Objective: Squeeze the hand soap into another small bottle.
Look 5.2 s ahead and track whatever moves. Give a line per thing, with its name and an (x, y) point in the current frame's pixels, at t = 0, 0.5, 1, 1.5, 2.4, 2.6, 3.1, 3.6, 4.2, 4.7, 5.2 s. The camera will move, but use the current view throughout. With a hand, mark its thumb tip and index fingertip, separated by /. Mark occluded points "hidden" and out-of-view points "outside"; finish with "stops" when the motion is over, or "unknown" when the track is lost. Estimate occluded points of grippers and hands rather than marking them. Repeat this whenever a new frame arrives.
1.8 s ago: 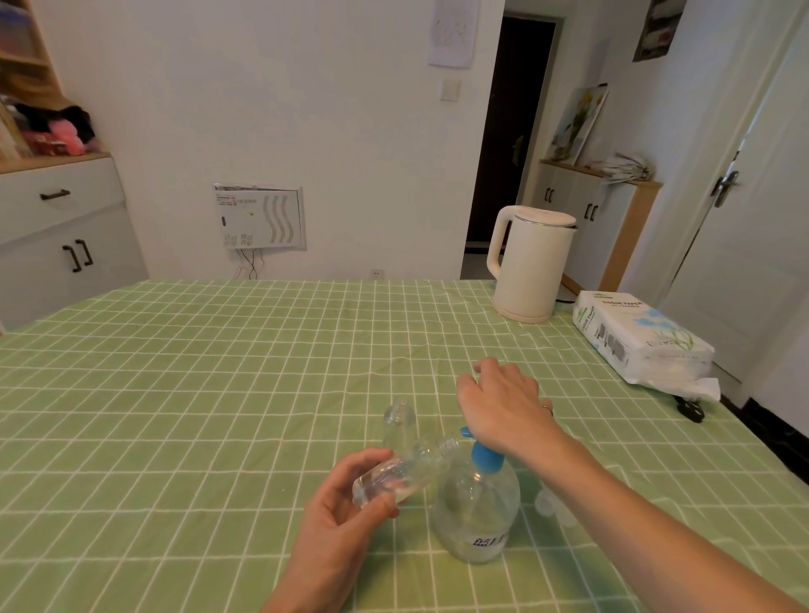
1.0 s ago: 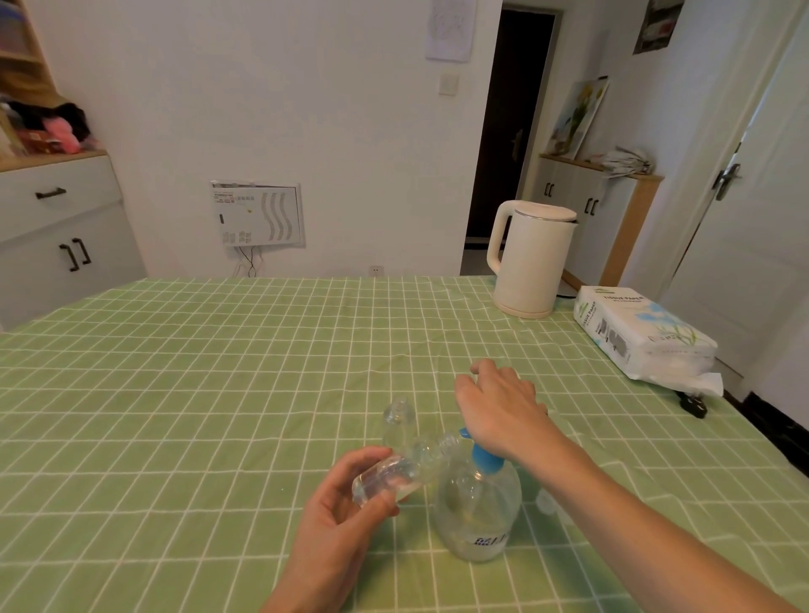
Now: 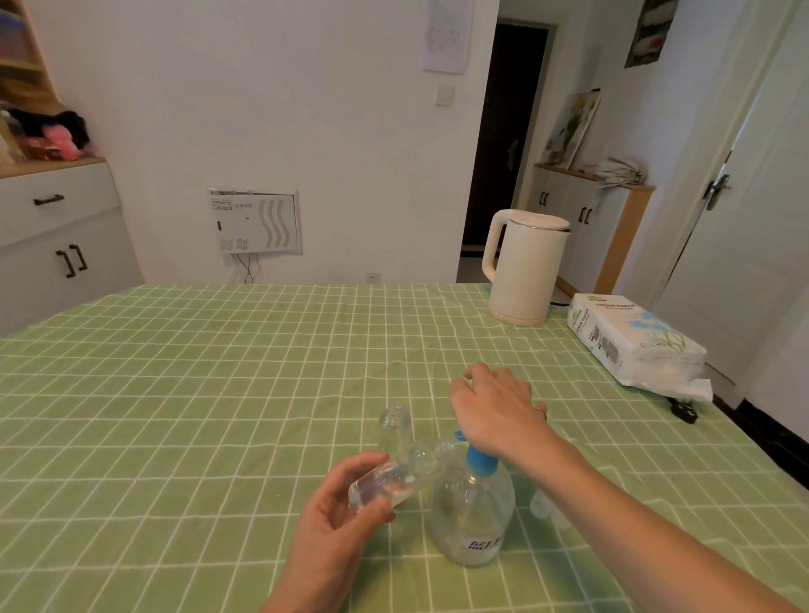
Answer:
left hand: (403, 521)/(391, 469) (389, 521)/(391, 474) (399, 518)/(390, 469) (395, 512)/(389, 468) (396, 507)/(386, 461) (396, 505)/(385, 463) (395, 511)/(385, 465) (392, 512)/(387, 466) (402, 520)/(390, 467) (398, 516)/(387, 468) (397, 511)/(387, 464)
right hand: (462, 382)/(461, 383) (458, 390)/(456, 396) (464, 386)/(458, 405) stops

